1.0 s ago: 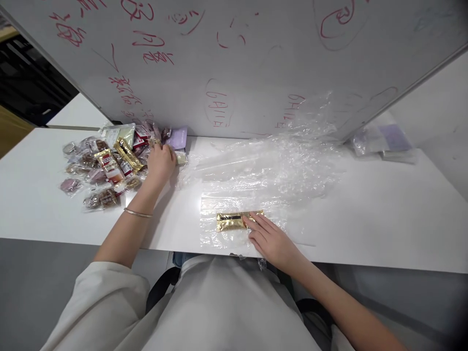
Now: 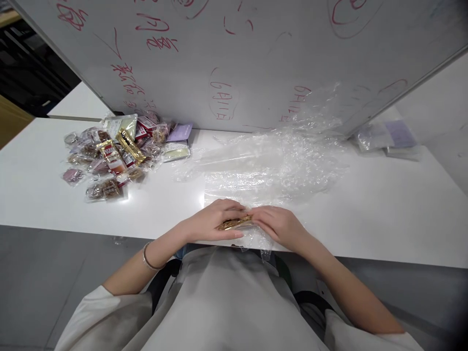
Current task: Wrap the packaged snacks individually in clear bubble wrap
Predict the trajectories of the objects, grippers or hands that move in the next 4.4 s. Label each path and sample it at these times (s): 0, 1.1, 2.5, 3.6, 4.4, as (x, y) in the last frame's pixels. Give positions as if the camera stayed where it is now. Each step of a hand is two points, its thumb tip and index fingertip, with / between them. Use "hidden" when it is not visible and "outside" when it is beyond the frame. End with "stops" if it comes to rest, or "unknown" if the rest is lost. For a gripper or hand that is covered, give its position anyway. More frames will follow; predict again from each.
long gold snack packet: (237, 222) (244, 203) (247, 191) (234, 200) (223, 204)
clear plastic wrap sheet: (238, 214) (245, 203) (249, 193) (234, 200) (219, 206)
left hand: (241, 236)/(253, 217) (231, 206)/(240, 204) (226, 183)/(223, 181) (212, 203)/(209, 197) (243, 209)/(249, 196)
right hand: (257, 220)/(249, 223) (253, 205)/(243, 198) (271, 182)/(269, 179) (257, 184)/(260, 187) (245, 200)/(238, 188)

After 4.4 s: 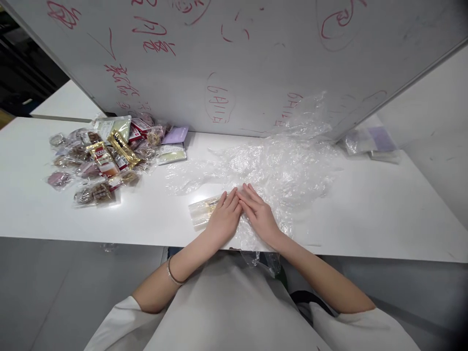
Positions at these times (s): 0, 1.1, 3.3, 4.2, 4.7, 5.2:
long gold snack packet: (221, 207) (227, 219) (352, 144) stops
clear plastic wrap sheet: (218, 209) (229, 215) (353, 144) stops
clear plastic wrap sheet: hidden (227, 171) (227, 171) (227, 171) (239, 171) (235, 171)
left hand: (240, 211)/(246, 198) (229, 227)/(226, 226) (194, 189)/(207, 191) unknown
right hand: (242, 202)/(235, 191) (221, 234)/(216, 217) (356, 138)/(361, 138) (346, 145)/(355, 133) (234, 179)/(243, 155) unknown

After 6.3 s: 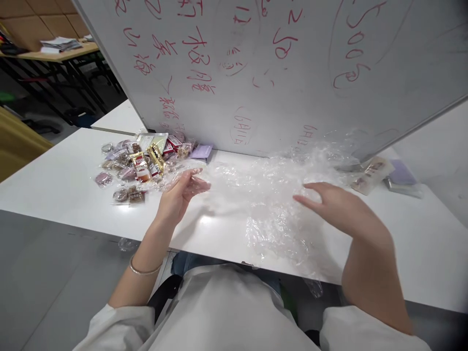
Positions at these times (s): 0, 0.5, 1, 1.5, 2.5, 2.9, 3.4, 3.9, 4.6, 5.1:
clear plastic wrap sheet: (245, 183) (248, 148) (250, 102) (252, 195) (235, 190) (220, 208) (219, 206) (210, 212) stops
round brown snack in clear packet: (159, 184) (159, 184) (159, 184) (159, 184) (159, 184) (159, 184) (159, 184) (180, 196) (219, 221) (221, 221)
left hand: (192, 172)/(200, 171) (202, 136)/(203, 148) (212, 152)/(236, 137) (244, 197)/(240, 198) (176, 220)/(175, 241) (177, 237)/(174, 238) (178, 250)/(162, 254) (156, 187)/(162, 181) (216, 229)/(221, 216) (156, 185)/(158, 182)
right hand: (291, 191)/(296, 181) (285, 133)/(271, 146) (295, 99)/(273, 95) (276, 166)/(265, 174) (281, 140)/(278, 126) (267, 160)/(256, 167) (268, 173)/(283, 151) (214, 237)/(211, 207) (227, 225)/(215, 218) (224, 228)/(219, 217)

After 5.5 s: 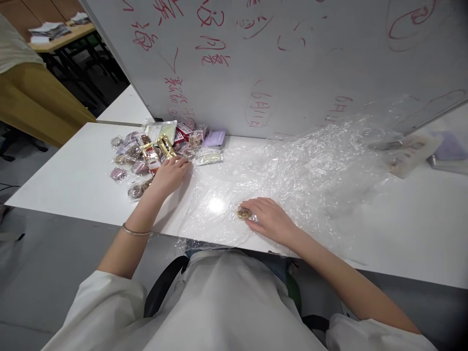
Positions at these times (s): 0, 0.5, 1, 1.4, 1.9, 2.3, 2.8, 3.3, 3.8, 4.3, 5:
clear plastic wrap sheet: (230, 203) (230, 203) (230, 203) (230, 203) (242, 212) (245, 217) (241, 220) (234, 216) (234, 215) (233, 219) (231, 212)
round brown snack in clear packet: (244, 213) (251, 217) (251, 217) (251, 217) (251, 217) (251, 217) (251, 217) (251, 217) (251, 217) (247, 240) (250, 211)
small dark snack in clear packet: hidden hidden hidden (242, 206) (244, 206) (242, 210) (242, 210) (242, 210) (242, 210) (242, 210) (242, 217)
left hand: (182, 171)/(191, 165) (185, 161)/(194, 146) (246, 214)/(256, 209) (250, 225)/(255, 209) (251, 229)/(256, 207) (208, 243)/(221, 212) (194, 231)/(205, 226) (190, 210)/(182, 228) (228, 248)/(233, 222) (212, 244)/(227, 232) (192, 202)/(193, 206)
right hand: (248, 219)/(240, 209) (250, 241)/(251, 225) (268, 231)/(255, 228) (270, 247)/(267, 236) (272, 257)/(265, 256) (288, 249)/(282, 243) (294, 212)/(292, 221) (281, 203)/(291, 219) (262, 244)/(256, 220) (264, 251)/(250, 240) (273, 205)/(275, 212)

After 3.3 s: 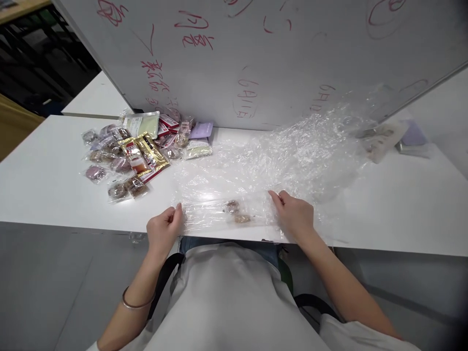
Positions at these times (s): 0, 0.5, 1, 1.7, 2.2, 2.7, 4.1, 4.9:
clear plastic wrap sheet: (227, 208) (227, 206) (226, 211) (224, 204) (221, 200) (222, 202) (222, 196) (206, 197)
round brown snack in clear packet: (242, 217) (242, 217) (241, 232) (243, 202) (225, 197) (226, 195) hidden hidden
small dark snack in clear packet: (232, 207) (232, 207) (232, 207) (236, 207) (222, 205) (223, 204) hidden hidden
left hand: (180, 206)/(173, 226) (222, 241)/(226, 214) (206, 238)/(221, 225) (182, 197)/(183, 202) (171, 201)/(166, 193) (217, 230)/(223, 206) (250, 219)/(246, 196) (242, 221)/(237, 193)
right hand: (272, 192)/(282, 207) (256, 233)/(248, 210) (257, 240)/(244, 231) (264, 194)/(267, 202) (266, 188)/(273, 189) (254, 202)/(243, 202) (275, 194)/(278, 199) (236, 202)/(237, 179)

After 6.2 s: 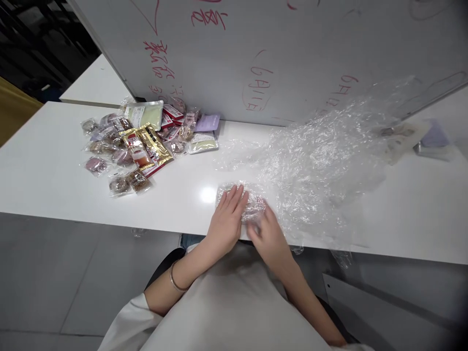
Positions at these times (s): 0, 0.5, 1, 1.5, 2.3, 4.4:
clear plastic wrap sheet: (241, 204) (252, 213) (279, 232) (338, 199) outside hidden
round brown snack in clear packet: hidden (253, 213) (281, 232) (340, 199) outside hidden
clear plastic wrap sheet: (322, 166) (322, 166) (322, 166) (322, 166) (292, 148) (306, 172)
left hand: (243, 213)/(251, 190) (252, 238)/(249, 202) (258, 215)/(263, 205) (237, 196)/(240, 182) (251, 197)/(249, 178) (187, 164)/(174, 172)
right hand: (250, 219)/(252, 194) (254, 234)/(251, 199) (275, 229)/(273, 223) unknown

